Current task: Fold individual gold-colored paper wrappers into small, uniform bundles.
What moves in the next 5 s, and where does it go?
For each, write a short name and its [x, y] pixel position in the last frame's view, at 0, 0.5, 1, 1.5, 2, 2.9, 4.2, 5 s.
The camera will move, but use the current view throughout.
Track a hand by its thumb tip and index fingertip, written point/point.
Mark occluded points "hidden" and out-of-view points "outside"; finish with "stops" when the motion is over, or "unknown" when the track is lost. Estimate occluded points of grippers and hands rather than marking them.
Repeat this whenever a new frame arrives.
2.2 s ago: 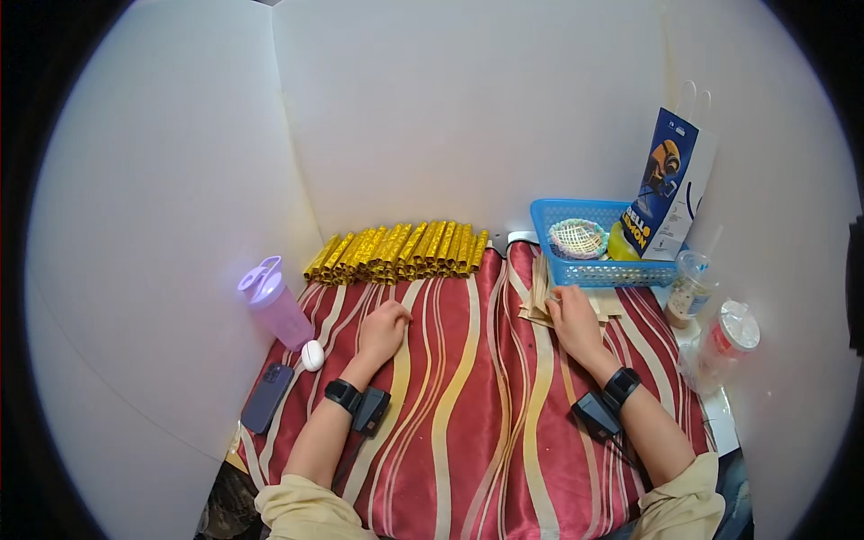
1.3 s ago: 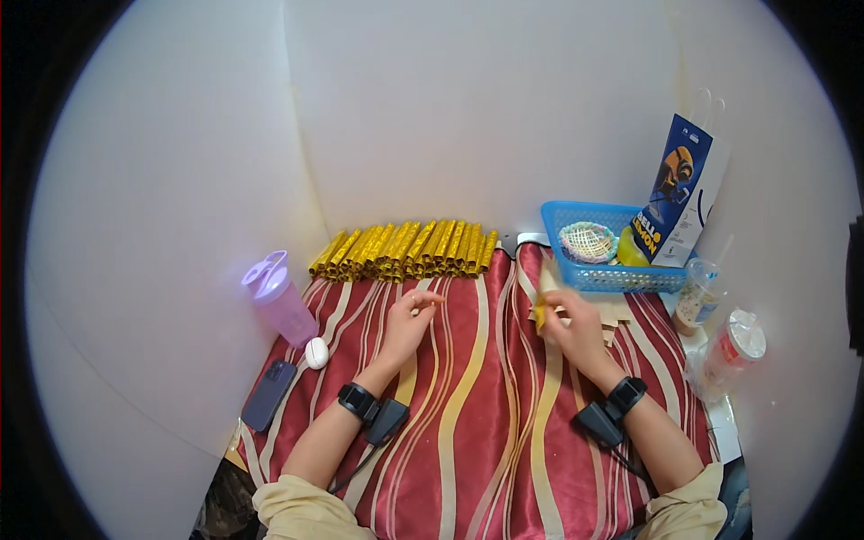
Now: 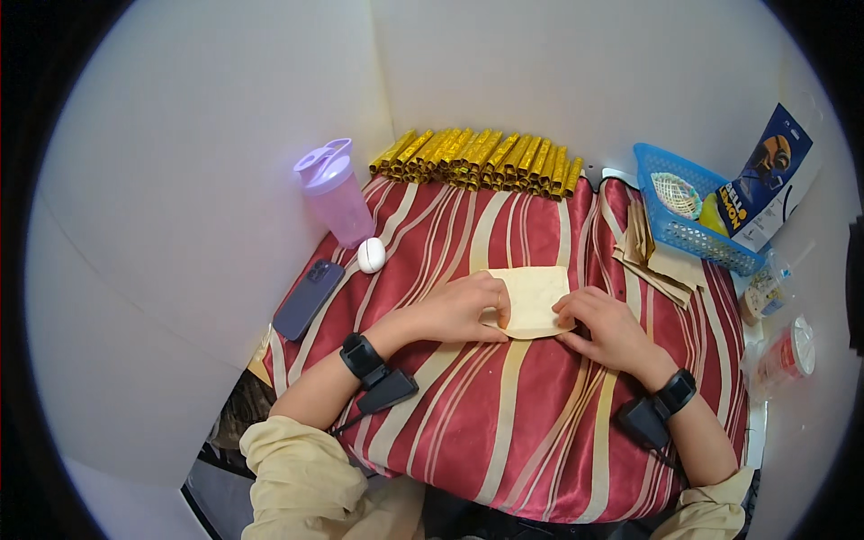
gold foil paper wrapper with cream backing: [529, 301] [532, 296] [532, 292] [520, 264] [521, 262] [531, 257] [523, 328] [527, 324]
left hand: [500, 341]/[498, 323] [508, 323]/[501, 309] [490, 317]/[504, 317] [488, 305]/[502, 301] [495, 298]/[497, 291] [520, 277]/[511, 267] [502, 295]/[508, 288] [490, 332]/[500, 313]
right hand: [563, 337]/[564, 316] [567, 322]/[569, 308] [575, 335]/[565, 328] [555, 327]/[545, 302] [559, 318]/[555, 288] [543, 341]/[541, 301] [566, 305]/[562, 288] [559, 365]/[557, 317]

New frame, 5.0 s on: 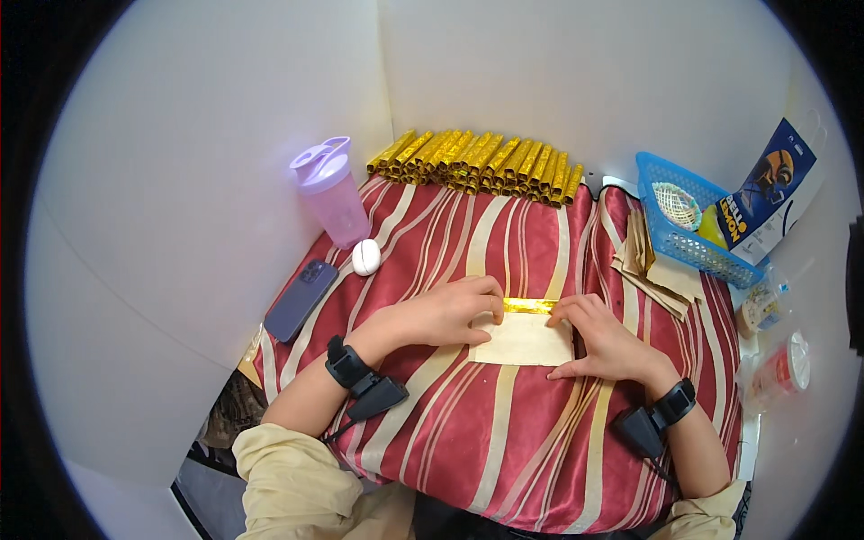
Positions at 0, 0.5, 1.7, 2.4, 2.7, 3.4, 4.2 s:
gold foil paper wrapper with cream backing: [522, 332] [523, 332] [530, 326] [538, 303] [533, 286] [528, 311] [529, 310]
left hand: [485, 339]/[495, 320] [480, 371]/[490, 337] [495, 354]/[503, 340] [497, 331]/[509, 320] [502, 327]/[523, 314] [508, 329]/[515, 305] [509, 345]/[513, 292]
right hand: [554, 375]/[553, 326] [555, 372]/[558, 342] [568, 343]/[569, 317] [575, 306]/[570, 297] [572, 310]/[567, 302] [552, 346]/[552, 319] [548, 355]/[549, 283]

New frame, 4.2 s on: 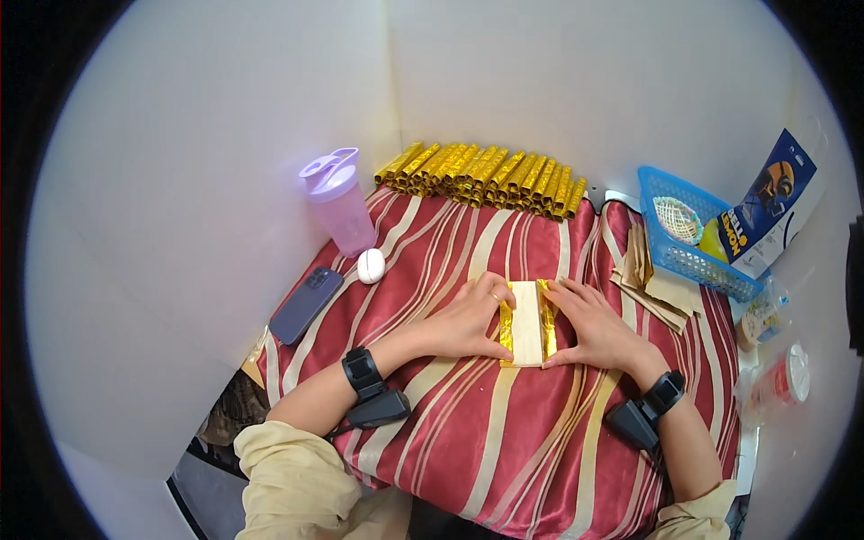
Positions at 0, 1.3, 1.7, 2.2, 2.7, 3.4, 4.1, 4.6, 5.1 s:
gold foil paper wrapper with cream backing: [528, 323] [527, 320] [528, 320] [549, 315] [539, 396] [528, 357] [518, 356] stops
left hand: [507, 357]/[512, 305] [507, 359]/[501, 350] [505, 364]/[506, 354] [503, 333]/[510, 322] [529, 345]/[545, 288] [506, 308]/[515, 300] [494, 347]/[503, 328] [493, 385]/[499, 365] [491, 404]/[493, 379]
right hand: [545, 367]/[548, 296] [558, 357]/[558, 349] [561, 364]/[558, 355] [556, 354]/[549, 344] [554, 348]/[557, 332] [555, 318]/[558, 314] [539, 393]/[538, 328] [539, 403]/[543, 350] [542, 404]/[544, 367]

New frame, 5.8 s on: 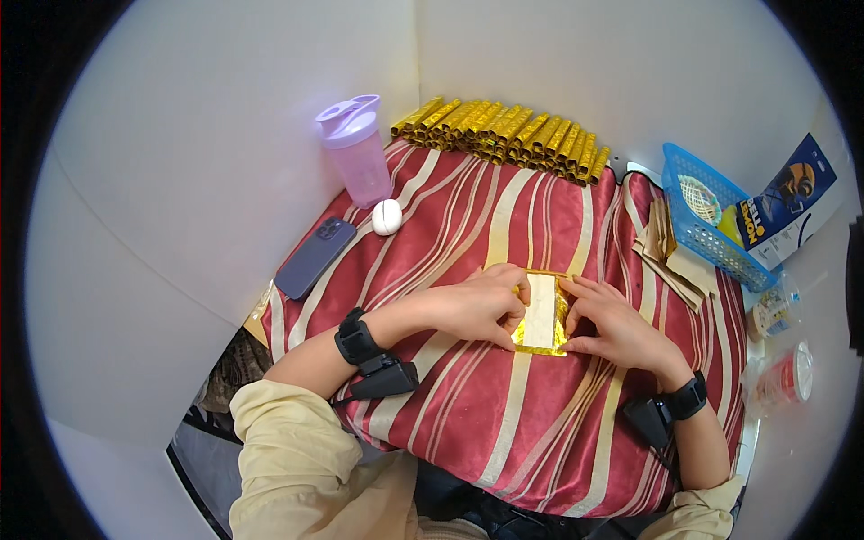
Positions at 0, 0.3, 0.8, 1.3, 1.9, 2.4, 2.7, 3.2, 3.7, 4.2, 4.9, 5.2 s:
gold foil paper wrapper with cream backing: [541, 313] [541, 312] [542, 314] [548, 296] [544, 283] [537, 285] stops
left hand: [508, 355]/[495, 333] [506, 351]/[495, 332] [522, 338]/[522, 320] [532, 346]/[532, 337] [521, 327]/[523, 320] [487, 301]/[498, 296] [489, 316]/[491, 310] [492, 312]/[492, 303] [493, 317]/[492, 303] [493, 318]/[490, 306] stops
right hand: [565, 355]/[572, 328] [566, 346]/[575, 297] [562, 349]/[567, 276] [579, 316]/[582, 280] [588, 304]/[587, 294] [583, 319]/[586, 313] [576, 322]/[580, 314] [569, 319]/[573, 309] [549, 322]/[549, 315] [538, 321]/[544, 309] [536, 313]/[543, 303] [541, 314]/[550, 304]

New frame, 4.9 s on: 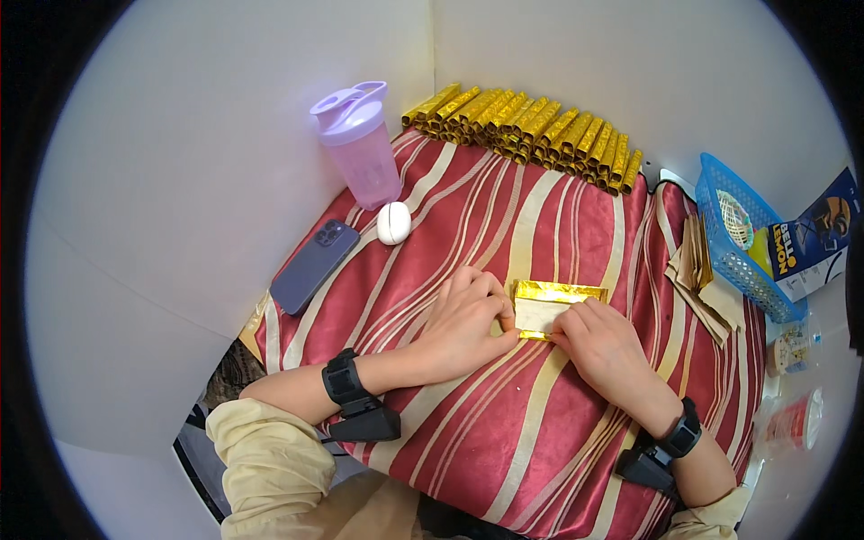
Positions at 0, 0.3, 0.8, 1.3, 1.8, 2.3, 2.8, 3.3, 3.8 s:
left hand: [512, 335]/[501, 326] [511, 335]/[499, 327] [508, 337]/[497, 328] [508, 337]/[501, 328] [508, 336]/[498, 326] [511, 331]/[505, 320] [517, 348]/[554, 340] [521, 347]/[561, 341] [524, 348]/[565, 341]
right hand: [555, 340]/[564, 330] [561, 341]/[571, 332] [598, 351]/[603, 340] [595, 348]/[598, 339] [575, 356]/[594, 337] [578, 343]/[595, 332] [578, 339]/[593, 332] [590, 340]/[598, 329] [590, 341]/[600, 330]

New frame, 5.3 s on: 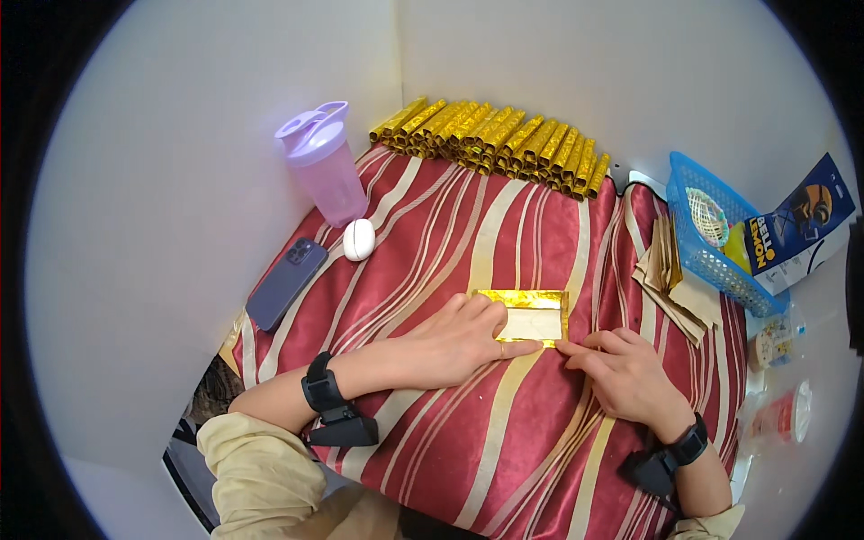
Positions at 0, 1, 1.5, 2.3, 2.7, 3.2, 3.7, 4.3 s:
gold foil paper wrapper with cream backing: [525, 319] [519, 318] [519, 316] [521, 304] [520, 302] [520, 301] [519, 308] [532, 303]
left hand: [496, 351]/[539, 349] [446, 352]/[484, 343] [440, 351]/[474, 339] [480, 310]/[475, 304] [476, 294]/[474, 288] [480, 293]/[477, 288] [478, 300]/[478, 291] [474, 318]/[482, 308]
right hand: [592, 379]/[575, 362] [586, 364]/[582, 356] [581, 362]/[572, 349] [567, 321]/[569, 311] [562, 297]/[564, 293] [562, 296]/[569, 289] [562, 305]/[565, 297] [587, 312]/[585, 304]

